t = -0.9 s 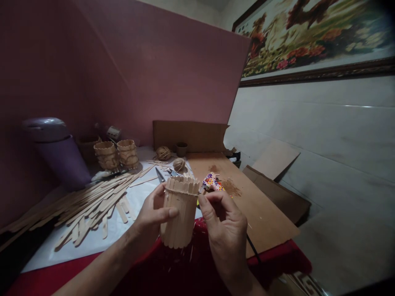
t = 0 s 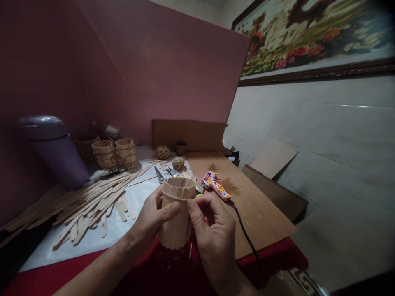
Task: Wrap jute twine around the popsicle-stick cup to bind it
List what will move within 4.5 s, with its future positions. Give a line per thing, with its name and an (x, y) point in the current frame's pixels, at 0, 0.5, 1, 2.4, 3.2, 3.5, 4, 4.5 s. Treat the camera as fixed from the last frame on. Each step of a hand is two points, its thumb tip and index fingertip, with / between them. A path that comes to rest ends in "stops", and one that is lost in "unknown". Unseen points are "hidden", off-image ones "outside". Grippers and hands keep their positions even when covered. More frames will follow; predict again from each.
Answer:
popsicle-stick cup: (177, 214) (173, 214) (173, 215) (172, 216) (172, 213) (168, 205) (151, 180) (145, 175)
piece of jute twine: (181, 199) (180, 197) (180, 197) (179, 199) (178, 197) (169, 194) (151, 189) (144, 184)
left hand: (180, 202)/(183, 187) (176, 195)/(183, 190) (178, 195)/(181, 189) (178, 196)/(178, 188) (177, 195)/(177, 186) (175, 193)/(169, 180) (170, 188)/(145, 164) (161, 184)/(129, 158)
right hand: (190, 202)/(189, 212) (187, 207)/(188, 198) (190, 204)/(185, 207) (188, 205)/(183, 206) (185, 205)/(178, 202) (212, 191)/(210, 189) (190, 195)/(187, 199) unknown

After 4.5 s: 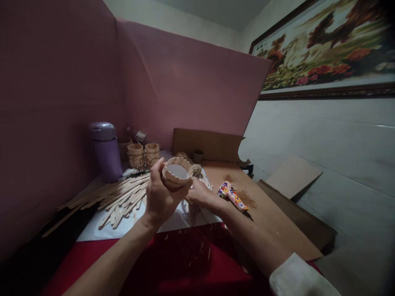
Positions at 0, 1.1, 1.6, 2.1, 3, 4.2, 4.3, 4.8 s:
popsicle-stick cup: (177, 175) (161, 175) (165, 177) (165, 178) (173, 183) (184, 190) (185, 191) (187, 195)
piece of jute twine: (175, 183) (156, 159) (161, 161) (163, 162) (171, 167) (182, 173) (183, 174) (185, 176)
gold-handled scissors: (187, 203) (204, 205) (189, 206) (195, 216) stops
black and yellow utility knife: (201, 178) (201, 178) (201, 178) (192, 191) (205, 201) stops
small blue-handled snips: hidden (189, 176) (189, 176) (189, 176) (201, 170) (199, 179) stops
left hand: (189, 185)/(165, 160) (158, 160)/(158, 160) (161, 161)/(158, 159) (162, 162)/(160, 161) (172, 167)/(172, 167) (177, 167)/(185, 173) (179, 169)/(185, 174) (181, 172)/(186, 175)

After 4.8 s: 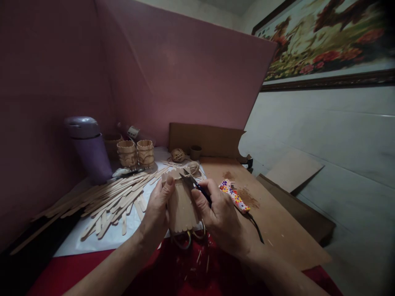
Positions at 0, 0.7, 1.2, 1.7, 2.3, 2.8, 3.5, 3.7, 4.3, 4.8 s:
popsicle-stick cup: (181, 201) (182, 202) (183, 202) (183, 201) (185, 221) (188, 217) (189, 215) (190, 217) (189, 220) (186, 221)
piece of jute twine: (179, 178) (181, 181) (181, 181) (182, 178) (188, 193) (192, 193) (193, 195) (193, 196) (191, 196) (188, 198)
small blue-handled snips: (196, 185) (195, 185) (194, 184) (205, 178) hidden hidden hidden hidden hidden hidden
left hand: (174, 175)/(180, 176) (175, 176)/(181, 176) (177, 177)/(182, 177) (176, 175)/(184, 176) (180, 182)/(195, 190) (186, 185)/(194, 189) (187, 188)/(192, 185) (189, 190)/(193, 187) (189, 192)/(189, 183) (186, 192)/(178, 175)
right hand: (194, 190)/(194, 189) (195, 191)/(196, 199) (197, 193)/(196, 205) (199, 179)/(203, 184) (221, 181)/(217, 177) (199, 199)/(196, 193) (200, 196)/(208, 196) (198, 196)/(207, 189) (197, 196)/(201, 199) (194, 198)/(199, 204)

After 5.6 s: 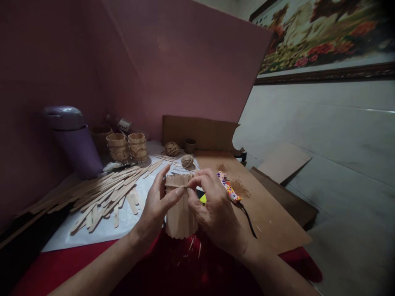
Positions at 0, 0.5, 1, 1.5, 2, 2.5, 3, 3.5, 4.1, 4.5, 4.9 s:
left hand: (181, 185)/(169, 165) (178, 184)/(166, 165) (178, 180)/(169, 166) (177, 181)/(167, 166) (177, 181)/(168, 166) (178, 180)/(166, 166) (178, 179)/(168, 167) (178, 177)/(168, 168) (178, 178)/(167, 164) (182, 182)/(167, 164) (183, 183)/(170, 164)
right hand: (191, 188)/(188, 191) (190, 188)/(191, 177) (188, 186)/(191, 175) (183, 182)/(189, 175) (185, 180)/(190, 175) (185, 183)/(189, 175) (187, 179)/(189, 175) (185, 181)/(192, 171) (195, 182)/(196, 174) (193, 189)/(189, 186) (193, 190)/(189, 188)

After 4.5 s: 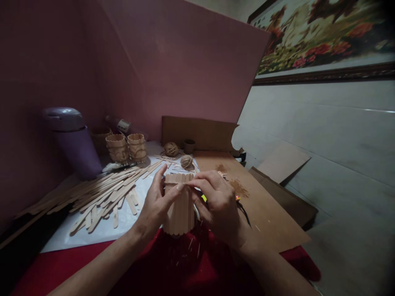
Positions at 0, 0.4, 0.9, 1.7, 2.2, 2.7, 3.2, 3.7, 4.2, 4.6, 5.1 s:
popsicle-stick cup: (179, 204) (179, 206) (180, 205) (178, 205) (179, 204) (181, 205) (178, 204) (182, 211) stops
floral hot glue gun: (227, 182) (227, 182) (227, 182) (227, 182) (227, 182) (227, 182) (220, 182) (234, 182) (219, 201) (217, 202) (217, 220)
left hand: (180, 182)/(166, 164) (181, 183)/(169, 165) (179, 180)/(169, 168) (180, 180)/(169, 166) (179, 179)/(172, 167) (180, 180)/(174, 168) (176, 176)/(186, 182) (184, 188)/(183, 178) (183, 190)/(178, 174) stops
right hand: (191, 189)/(188, 186) (191, 190)/(187, 188) (191, 188)/(189, 185) (191, 195)/(184, 188) (195, 202)/(187, 186) (201, 205)/(191, 188) (220, 185)/(222, 185) (229, 195)/(229, 207) (215, 216)/(219, 234) (212, 215)/(210, 230) (220, 227)/(212, 214)

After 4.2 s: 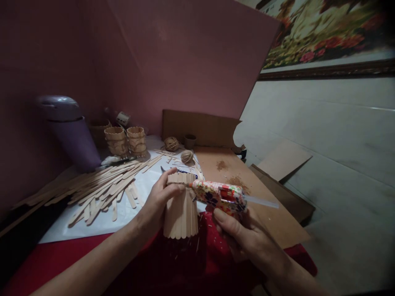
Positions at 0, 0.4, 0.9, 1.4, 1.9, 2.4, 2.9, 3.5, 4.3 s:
floral hot glue gun: (220, 197) (219, 197) (217, 215) (214, 218) (212, 219) (214, 221) (213, 222) (213, 218) (221, 184)
left hand: (184, 184)/(178, 169) (185, 184)/(178, 168) (186, 184)/(177, 169) (188, 187)/(179, 170) (190, 187)/(179, 170) (187, 187)/(179, 171) (186, 185)/(178, 171) (187, 187)/(178, 171) (186, 180)/(186, 170)
right hand: (215, 212)/(219, 229) (212, 211)/(210, 225) (220, 223)/(213, 209) (220, 221)/(212, 205) (221, 221)/(212, 206) (221, 223)/(213, 206) (222, 224)/(213, 209) (223, 222)/(212, 207) (223, 189)/(221, 186)

